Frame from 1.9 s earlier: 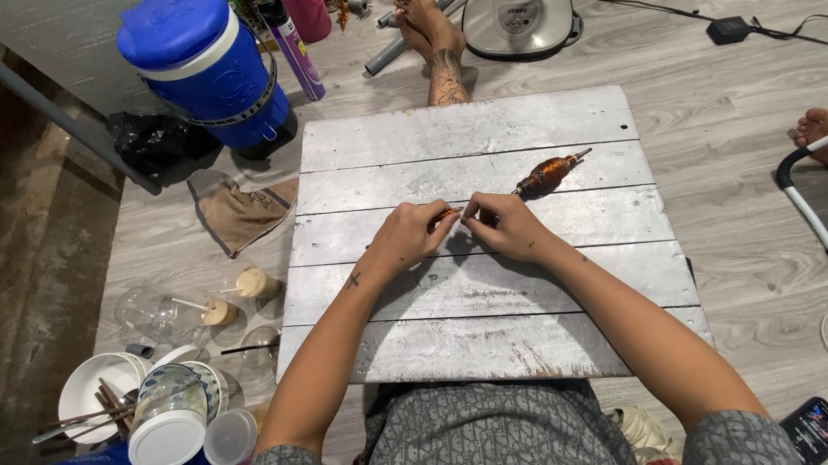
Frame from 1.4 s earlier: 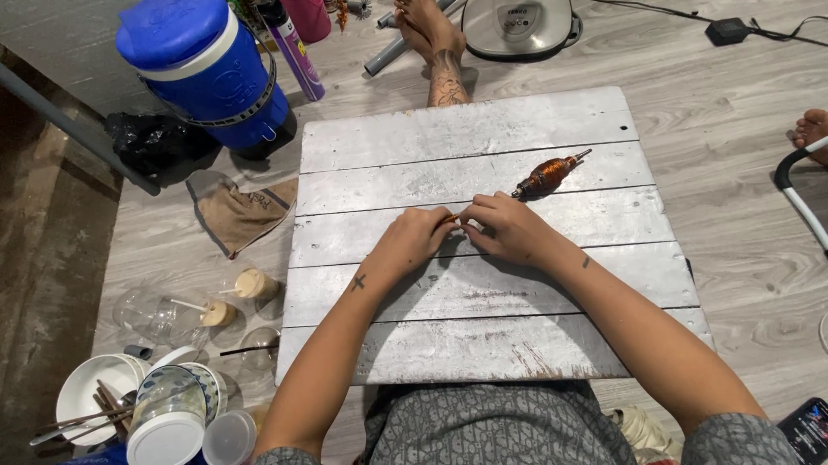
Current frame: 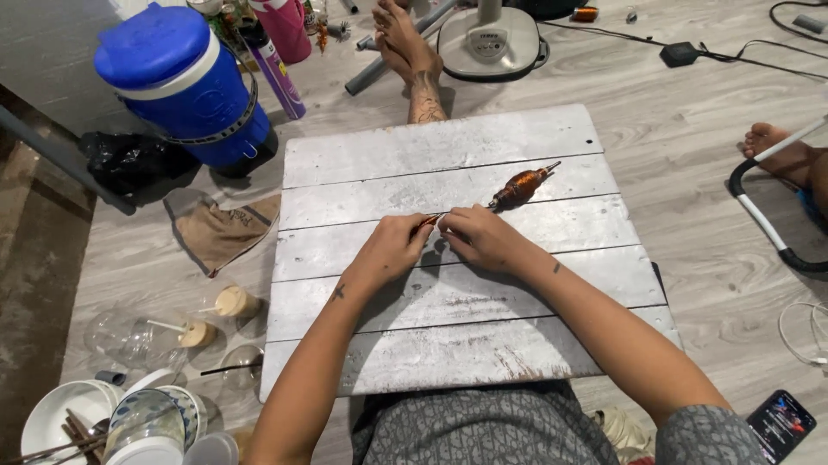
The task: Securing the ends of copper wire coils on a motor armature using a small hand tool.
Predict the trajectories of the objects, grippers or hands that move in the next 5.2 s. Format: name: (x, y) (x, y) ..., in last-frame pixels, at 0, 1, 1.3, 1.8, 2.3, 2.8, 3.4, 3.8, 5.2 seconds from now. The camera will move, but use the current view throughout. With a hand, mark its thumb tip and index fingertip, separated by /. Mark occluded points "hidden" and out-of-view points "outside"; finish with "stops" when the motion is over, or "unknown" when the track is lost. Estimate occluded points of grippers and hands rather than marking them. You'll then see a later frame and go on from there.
thin metal rod tool wrapped with copper wire: (426, 223) (425, 222) (428, 244) (422, 226) (428, 226) (427, 261) (415, 257) (408, 238) (409, 263)
left hand: (430, 228)/(433, 230) (434, 222)/(434, 217) (441, 246)/(443, 240) (427, 236)/(427, 227) (429, 228)/(430, 235) (449, 261)/(441, 266) (438, 263)/(436, 270) (422, 239)/(418, 250) (431, 270)/(427, 279)
right hand: (446, 238)/(443, 234) (452, 231)/(455, 229) (451, 222)/(450, 218) (450, 232)/(451, 230) (448, 230)/(446, 228) (452, 230)/(451, 229) (443, 241)/(441, 240) (444, 248)/(430, 235) (443, 259)/(440, 257)

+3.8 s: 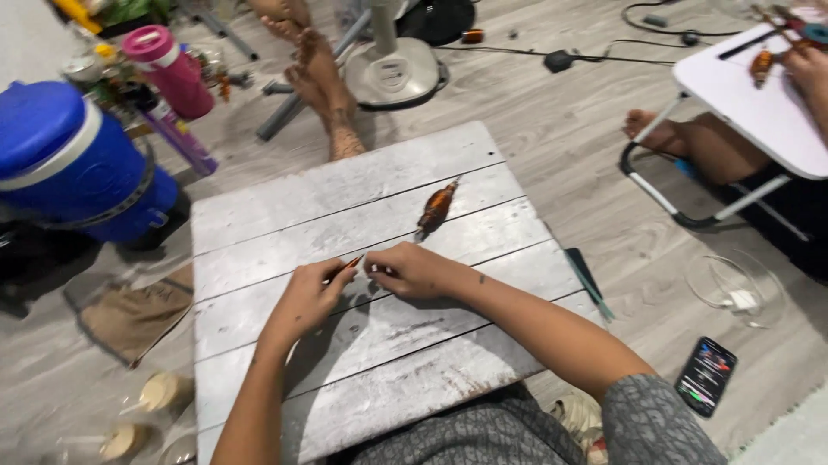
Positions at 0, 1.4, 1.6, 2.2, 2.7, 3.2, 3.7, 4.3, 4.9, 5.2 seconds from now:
copper-wound motor armature: (437, 208) (437, 208) (437, 208) (437, 208) (437, 208) (437, 208) (433, 222) (425, 223) (419, 229) (419, 229)
thin metal rod tool wrapped with copper wire: (339, 271) (345, 296) (346, 293) (349, 280) (363, 272) (348, 274) (364, 298) (324, 256) (334, 256) (337, 252)
left hand: (353, 270)/(352, 282) (367, 299)/(366, 308) (374, 303)/(369, 321) (367, 277)/(364, 287) (363, 272)/(359, 281) (366, 267)/(356, 280) (382, 300)/(371, 303) (338, 247)/(334, 244) (352, 247)/(349, 238) (347, 250)/(348, 243)
right hand: (377, 275)/(360, 265) (377, 286)/(373, 284) (379, 286)/(377, 284) (374, 265)/(377, 262) (373, 275)/(376, 273) (382, 262)/(382, 257) (386, 255)/(388, 249) (382, 254)/(384, 252) (366, 256)/(359, 251) (367, 256)/(364, 259)

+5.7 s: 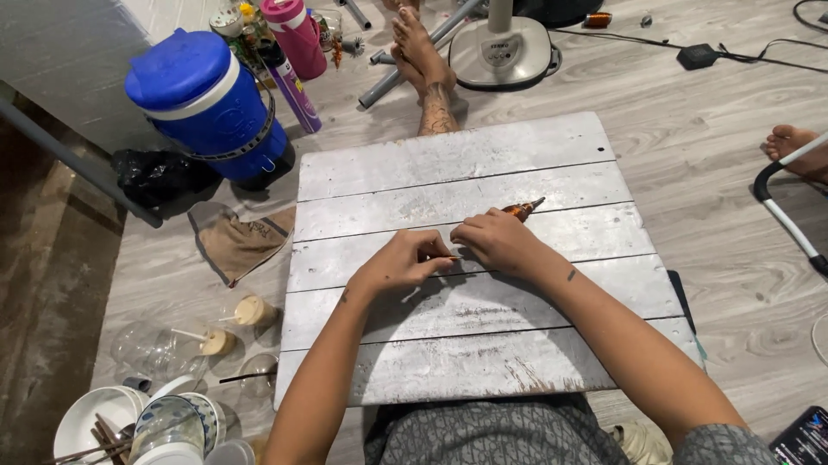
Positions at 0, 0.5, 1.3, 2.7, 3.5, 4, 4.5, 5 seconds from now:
copper-wound motor armature: (515, 213) (515, 213) (518, 217) (488, 235) (480, 231) (475, 236) (484, 212) (492, 200)
thin metal rod tool wrapped with copper wire: (431, 257) (431, 235) (438, 233) hidden (395, 217) (408, 229) (388, 223) (379, 203)
left hand: (449, 264)/(447, 260) (446, 234)/(441, 240) (442, 239)/(436, 240) (401, 221)/(396, 233) (405, 210)/(398, 234) (427, 220)/(412, 233) (404, 217)/(388, 236) (391, 208)/(384, 226)
right hand: (459, 238)/(459, 237) (461, 237)/(462, 239) (457, 243)/(458, 239) (460, 252)/(444, 222) (469, 250)/(459, 221) (466, 251)/(456, 220) (476, 225)/(476, 189) (484, 214)/(487, 183)

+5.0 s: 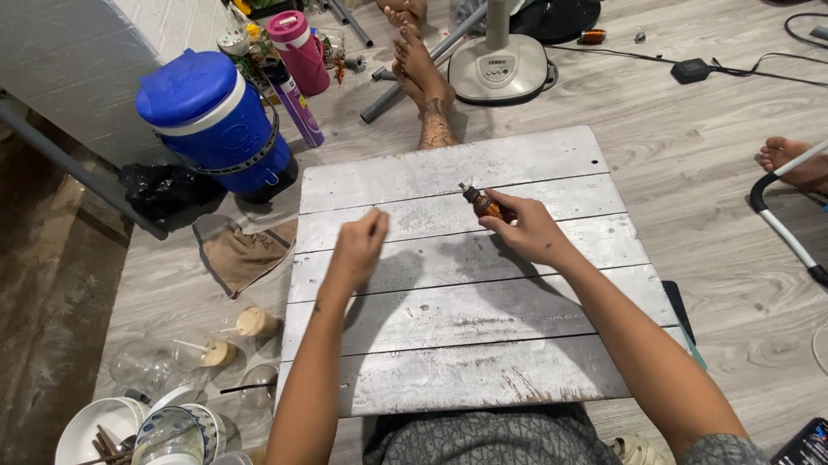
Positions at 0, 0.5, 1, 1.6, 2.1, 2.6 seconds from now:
copper-wound motor armature: (489, 208) (469, 244) (495, 232) (521, 192) (505, 234) (487, 235)
thin metal rod tool wrapped with copper wire: (379, 212) (369, 190) (356, 201) (342, 214) hidden hidden
left hand: (391, 216)/(385, 233) (390, 175)/(386, 190) (324, 172)/(333, 193) (355, 211)/(355, 220) (300, 168)/(304, 186) (367, 207)/(364, 217)
right hand: (482, 221)/(485, 191) (474, 254)/(459, 222) (492, 253)/(469, 216) (513, 208)/(525, 178) (508, 251)/(485, 218) (496, 249)/(476, 214)

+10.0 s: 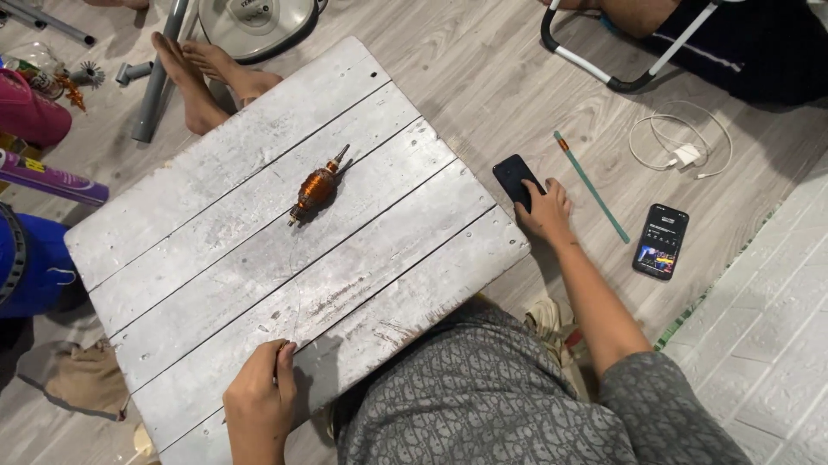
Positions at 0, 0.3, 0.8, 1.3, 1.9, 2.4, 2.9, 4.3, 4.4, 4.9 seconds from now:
thin metal rod tool wrapped with copper wire: (283, 351) (288, 355) (265, 347) (236, 338) (238, 299) (246, 290) (215, 264) (235, 291) (235, 279) (242, 293)
left hand: (289, 423)/(285, 424) (293, 351)/(290, 355) (265, 367)/(265, 361) (250, 330)/(226, 330) (249, 308)/(245, 292) (242, 301)/(266, 309) (226, 263)/(220, 253) (256, 284)/(252, 280) (249, 277)/(248, 272) (260, 289)/(255, 287)
right hand: (514, 206)/(521, 182) (509, 200)/(522, 175) (585, 161)/(593, 146) (297, 330)/(259, 274) (263, 266)/(261, 271) (236, 269)/(222, 269) (249, 261)/(246, 258) (254, 249)/(252, 248) (259, 257)/(254, 258) (251, 258)/(250, 255)

